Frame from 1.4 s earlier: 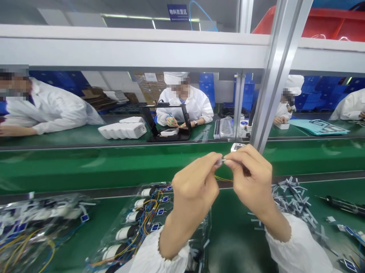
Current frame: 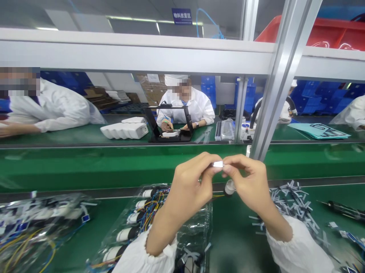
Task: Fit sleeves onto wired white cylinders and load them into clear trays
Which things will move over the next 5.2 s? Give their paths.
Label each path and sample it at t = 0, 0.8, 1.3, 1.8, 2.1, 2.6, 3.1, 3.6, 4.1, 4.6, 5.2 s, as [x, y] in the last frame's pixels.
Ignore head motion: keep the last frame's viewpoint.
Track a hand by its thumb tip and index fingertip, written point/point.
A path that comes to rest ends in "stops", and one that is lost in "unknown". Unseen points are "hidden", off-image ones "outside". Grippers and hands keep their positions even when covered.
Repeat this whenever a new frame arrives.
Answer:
wired white cylinder with sleeve fitted: [230, 187] [227, 187] [220, 189] [217, 195] [206, 204] [196, 210] [206, 194] [208, 199] [192, 226] [192, 240] [201, 240]
left hand: [214, 163]/[223, 169] [206, 158]/[208, 164] [204, 151]/[193, 170] [203, 152]/[192, 170] [208, 154]/[199, 170] [207, 154]/[198, 170] [188, 160]/[183, 171] [162, 199]/[166, 200] [148, 194]/[157, 192] [151, 203]/[166, 201] [161, 210]/[176, 206]
right hand: [225, 165]/[221, 169] [219, 173]/[214, 158] [213, 180]/[209, 172] [210, 172]/[207, 181] [206, 178]/[201, 187] [198, 187]/[190, 191] [195, 205]/[201, 190] [203, 204]/[200, 204] [187, 240]/[189, 225] [186, 261]/[192, 238] [202, 243]/[204, 234]

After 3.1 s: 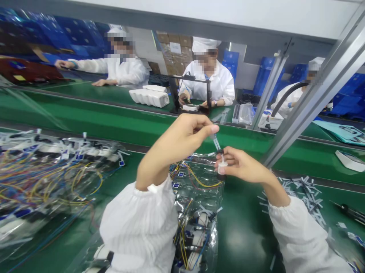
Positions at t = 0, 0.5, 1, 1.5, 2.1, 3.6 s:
wired white cylinder with sleeve fitted: [222, 168] [221, 173] [205, 191] [203, 202] [210, 204] [207, 200]
left hand: [220, 128]/[211, 138] [190, 159]/[193, 161] [178, 152]/[185, 152] [180, 160]/[192, 161] [186, 169]/[199, 169] unknown
right hand: [217, 172]/[221, 162] [218, 175]/[217, 174] [202, 199]/[205, 189] [199, 215]/[205, 199] [213, 206]/[215, 200] outside

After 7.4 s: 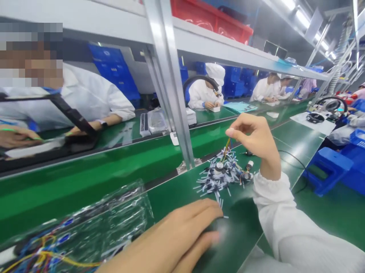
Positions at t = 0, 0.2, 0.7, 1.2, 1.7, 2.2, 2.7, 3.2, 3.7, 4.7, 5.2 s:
wired white cylinder: [220, 168] [233, 166] [253, 140] [261, 146] [255, 144] [258, 152] [251, 146] [236, 146] [239, 148] [232, 152] [233, 155]
left hand: [213, 238]/[224, 217] [225, 197]/[231, 181] [244, 159]/[244, 154] [245, 156]/[246, 159] [242, 164]/[244, 162] [235, 168]/[240, 164] [232, 173]/[239, 169] [241, 163]/[243, 156] [241, 164]/[241, 161] [235, 167]/[238, 166] [236, 167]/[230, 172]
right hand: [223, 131]/[232, 135] [225, 132]/[234, 137] [241, 128]/[253, 131] [250, 120]/[261, 124] [246, 126]/[258, 128] [243, 128]/[253, 131] [242, 121]/[251, 124] [231, 117]/[237, 120] [235, 117]/[240, 119] [228, 123]/[234, 126] [229, 133]/[233, 134]

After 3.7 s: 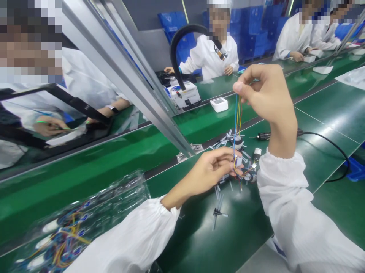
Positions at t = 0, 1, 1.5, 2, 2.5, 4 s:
wired white cylinder: [238, 140] [223, 150] [225, 155] [230, 154] [226, 148] [230, 145]
left hand: [239, 165]/[241, 159] [231, 168]/[237, 164] [233, 166]/[228, 169] [230, 164]/[226, 166] [226, 164]/[226, 167] [226, 164]/[221, 169]
right hand: [232, 87]/[240, 92] [217, 102]/[227, 107] [221, 118]/[226, 121] [221, 112]/[228, 117] [215, 108]/[225, 113] [212, 102]/[231, 106]

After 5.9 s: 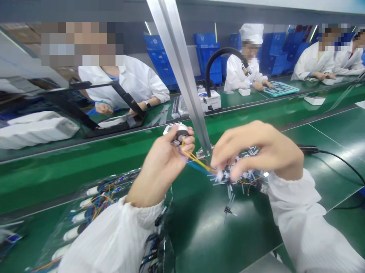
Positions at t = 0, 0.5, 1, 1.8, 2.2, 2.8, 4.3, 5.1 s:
wired white cylinder: [180, 134] [23, 134] outside outside [32, 163] [46, 161] [92, 155] [89, 163]
black connector with translucent sleeves: hidden hidden [236, 117] [57, 146] [76, 157] [89, 152] [105, 127] [96, 131]
left hand: [178, 126]/[187, 126] outside/[40, 113] unknown
right hand: [225, 172]/[218, 165] [233, 147]/[236, 145] [234, 125]/[233, 118] [41, 150]/[31, 149] [42, 161]/[42, 163] [45, 155]/[59, 163] [90, 129]/[121, 120] [56, 153]/[101, 147]

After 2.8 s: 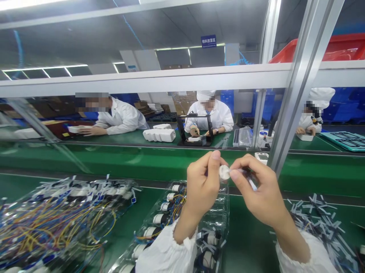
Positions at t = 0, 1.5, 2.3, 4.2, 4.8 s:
wired white cylinder: [224, 173] [231, 173] [232, 180] [246, 176] [247, 181]
black connector with translucent sleeves: [249, 176] [247, 158] [244, 160] [248, 160] [246, 166]
left hand: [219, 152]/[226, 172] [234, 152]/[234, 169] [245, 157]/[238, 177] [230, 165]/[226, 161] [233, 154]/[233, 150]
right hand: [231, 171]/[231, 177] [247, 160]/[251, 155] [234, 171]/[235, 169] [247, 149]/[250, 153] [241, 154]/[244, 156]

